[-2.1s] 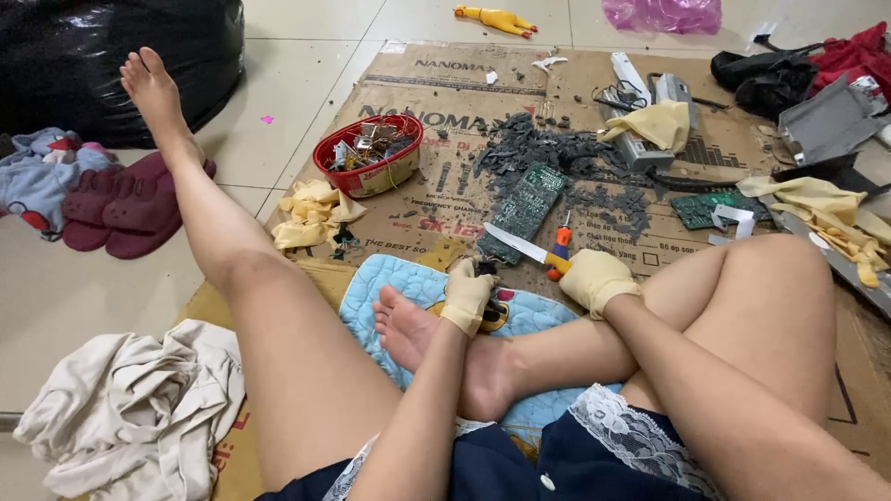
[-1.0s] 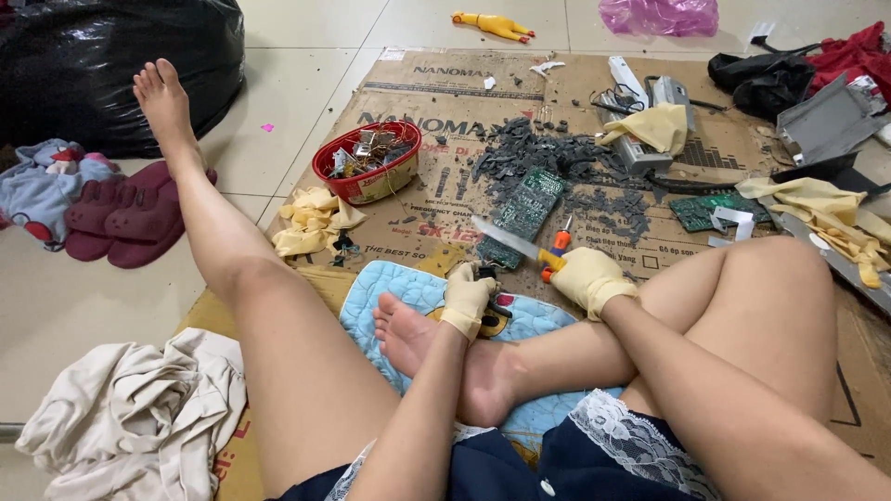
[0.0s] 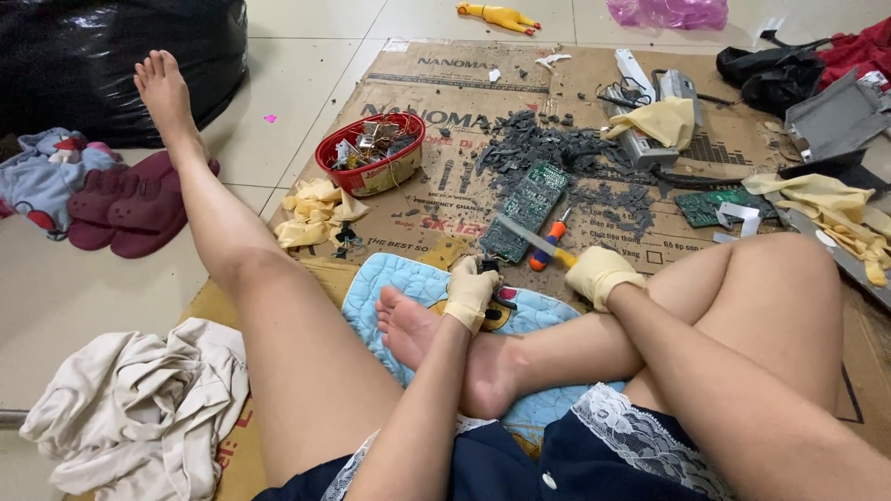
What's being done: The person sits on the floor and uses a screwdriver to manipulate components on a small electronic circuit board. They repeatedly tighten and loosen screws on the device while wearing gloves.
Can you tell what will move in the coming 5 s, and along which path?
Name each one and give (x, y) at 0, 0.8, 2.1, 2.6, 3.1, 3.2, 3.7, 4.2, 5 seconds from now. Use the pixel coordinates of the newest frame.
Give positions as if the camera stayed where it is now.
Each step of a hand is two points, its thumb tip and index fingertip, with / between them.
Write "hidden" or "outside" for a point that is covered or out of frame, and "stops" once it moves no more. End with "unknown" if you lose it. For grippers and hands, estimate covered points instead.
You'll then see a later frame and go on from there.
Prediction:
yellow-handled knife: (546, 246) (540, 252) (545, 243) (542, 244) (533, 244) (535, 246) (540, 238) (524, 238) (522, 240)
left hand: (502, 279)/(495, 261) (502, 278)/(495, 262) (502, 278)/(493, 261) (501, 278)/(494, 262) (503, 268)/(501, 263) (505, 271)/(502, 269) (496, 272)/(498, 267) (484, 269)/(477, 257) (480, 284)/(451, 266)
right hand: (574, 274)/(581, 279) (571, 272)/(578, 276) (574, 266)/(577, 273) (569, 264)/(574, 273) (564, 266)/(566, 271) (567, 269)/(567, 273) (566, 264)/(572, 269) (541, 262)/(549, 269) (540, 263)/(549, 254)

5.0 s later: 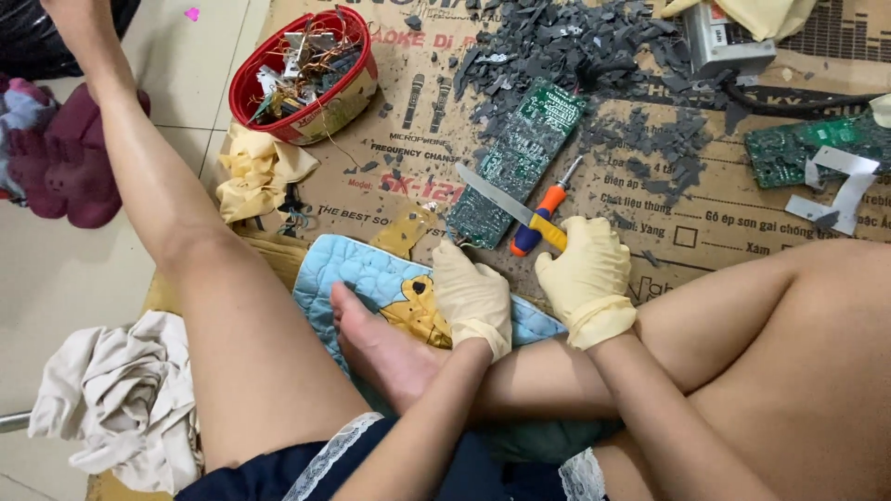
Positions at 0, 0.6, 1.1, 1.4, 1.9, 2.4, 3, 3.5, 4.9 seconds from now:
yellow-handled knife: (526, 216) (522, 210) (518, 219) (531, 223) (560, 199) (561, 223) (548, 242) (554, 232) (619, 196)
left hand: (477, 265)/(442, 240) (480, 254)/(442, 234) (484, 251)/(444, 232) (482, 259)/(456, 235) (483, 266)/(475, 235) (481, 268)/(468, 232) (483, 267)/(469, 234) (486, 266)/(470, 233) (487, 268)/(479, 246)
right hand: (547, 253)/(565, 233) (536, 256)/(541, 243) (535, 253)/(538, 234) (559, 246)/(551, 225) (572, 240)/(584, 206) (577, 267)/(590, 236) (571, 283)/(578, 248) (573, 273)/(585, 239) (614, 224)/(650, 207)

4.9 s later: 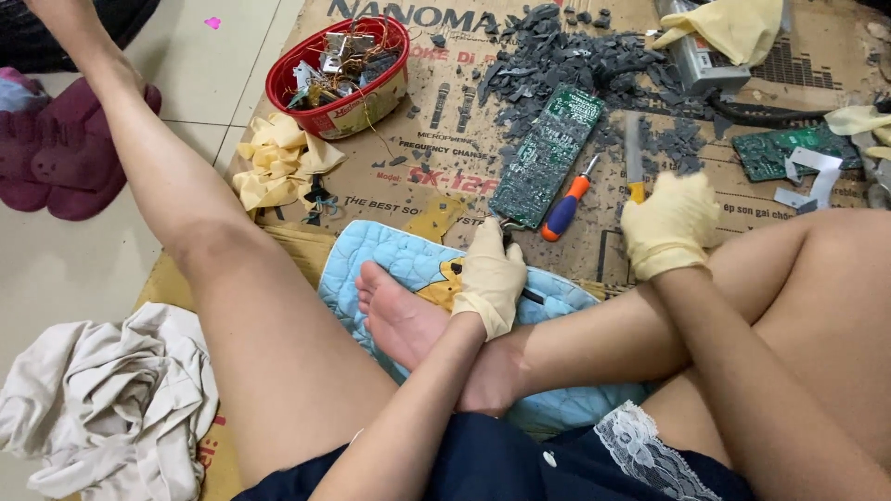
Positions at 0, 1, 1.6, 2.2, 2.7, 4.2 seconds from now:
orange and blue screwdriver: (571, 199) (560, 215) (578, 212) (572, 203) (576, 211) hidden
long circuit board with cable: (546, 156) (548, 155) (551, 149) (550, 150) (547, 150) (562, 170)
left hand: (516, 241)/(504, 224) (523, 231)/(508, 235) (532, 206)/(508, 220) (531, 203)/(506, 218) (532, 204)/(508, 219) (495, 190)/(501, 188)
right hand: (630, 199)/(658, 186) (558, 202)/(583, 198) (584, 218)/(580, 187) (572, 205)/(578, 182) (578, 218)/(583, 193) (546, 189)/(541, 181)

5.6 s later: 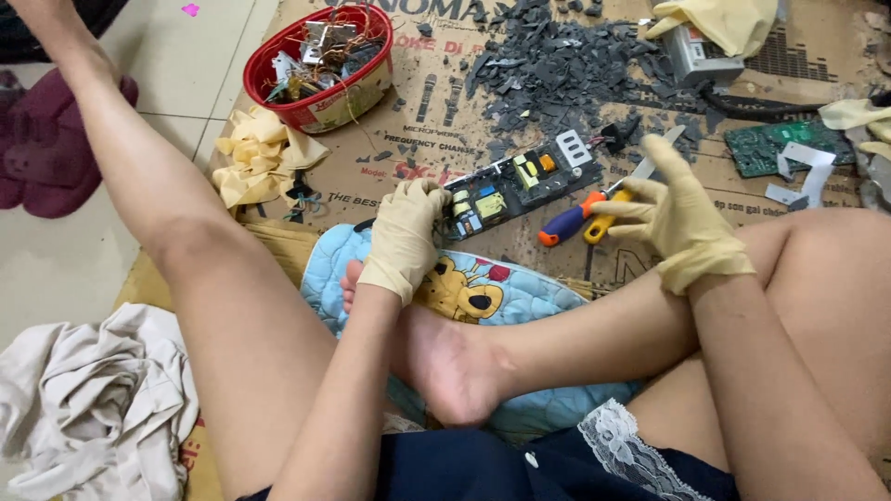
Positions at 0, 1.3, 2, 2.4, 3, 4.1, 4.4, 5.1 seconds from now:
orange and blue screwdriver: (581, 213) (604, 182) (542, 243) (539, 232) (528, 241) (521, 234) (539, 235) (539, 244)
left hand: (432, 229)/(449, 199) (494, 227)/(452, 165) (495, 226)/(457, 176) (498, 228)/(455, 174) (500, 230)/(456, 180) (500, 228)/(456, 175) (496, 224)/(456, 180) (484, 214)/(459, 182)
right hand: (659, 144)/(645, 143) (587, 148)/(579, 170) (536, 231)/(537, 220) (533, 227)/(532, 219) (520, 224)/(525, 220) (510, 218)/(516, 211) (532, 225)/(536, 224) (541, 242)/(535, 240)

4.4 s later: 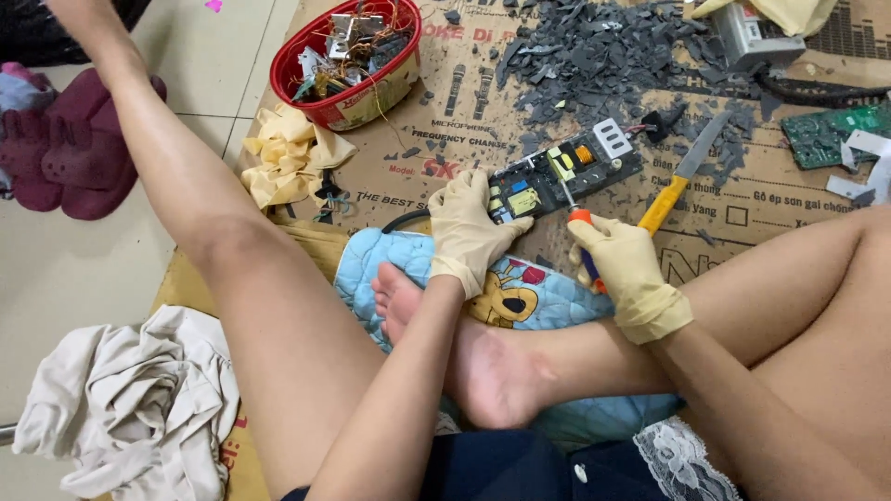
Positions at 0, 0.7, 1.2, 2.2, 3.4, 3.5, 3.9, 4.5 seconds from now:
orange and blue screwdriver: (585, 234) (581, 245) (588, 244) (569, 249) (554, 240) (552, 241) (553, 241) (556, 235)
left hand: (537, 223)/(494, 177) (524, 212)/(497, 177) (525, 218)/(505, 179) (517, 215)/(507, 177) stops
right hand: (577, 223)/(581, 220) (587, 241)/(580, 238) (585, 248)/(587, 231) (563, 248)/(566, 229) (549, 241)/(550, 224) (548, 242)/(551, 225) (545, 241)/(548, 228) (552, 236)/(551, 245)

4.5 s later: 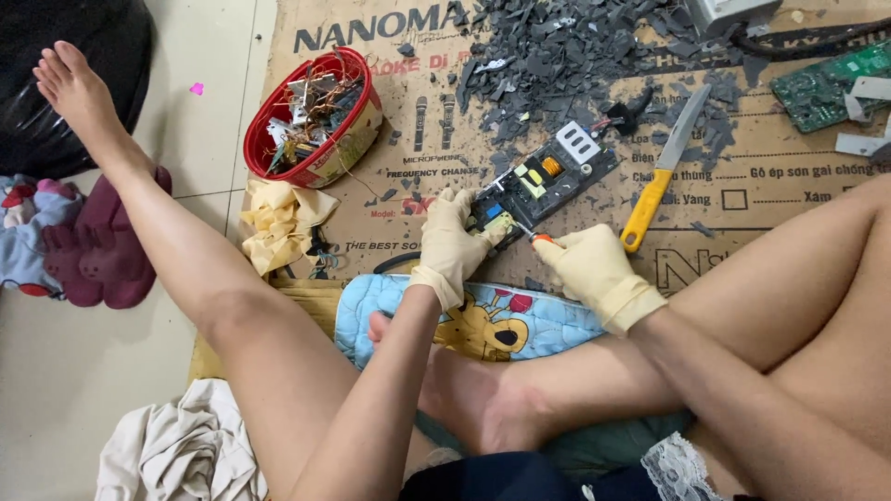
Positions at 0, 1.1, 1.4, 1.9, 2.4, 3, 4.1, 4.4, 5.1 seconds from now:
orange and blue screwdriver: (547, 244) (542, 240) (547, 237) (552, 233) (563, 235) (559, 232) (557, 232) (558, 232) hidden
long circuit board with cable: (540, 181) (538, 173) (549, 177) (552, 173) (554, 171) (550, 171) (554, 171) (556, 169) (551, 180)
left hand: (502, 230)/(482, 197) (500, 220)/(476, 183) (517, 220)/(514, 204) (546, 214)/(518, 192) (555, 192)/(536, 182) (540, 192)/(534, 194) (544, 198)/(541, 189) (541, 182)/(544, 184) (567, 195)/(558, 196)
right hand: (541, 247)/(545, 253) (529, 244)/(544, 248) (544, 243)/(559, 227) (550, 242)/(560, 225) (559, 241)/(565, 222) (550, 239)/(561, 230) (553, 248)/(564, 237) (554, 250)/(567, 240) (565, 257)/(579, 254)

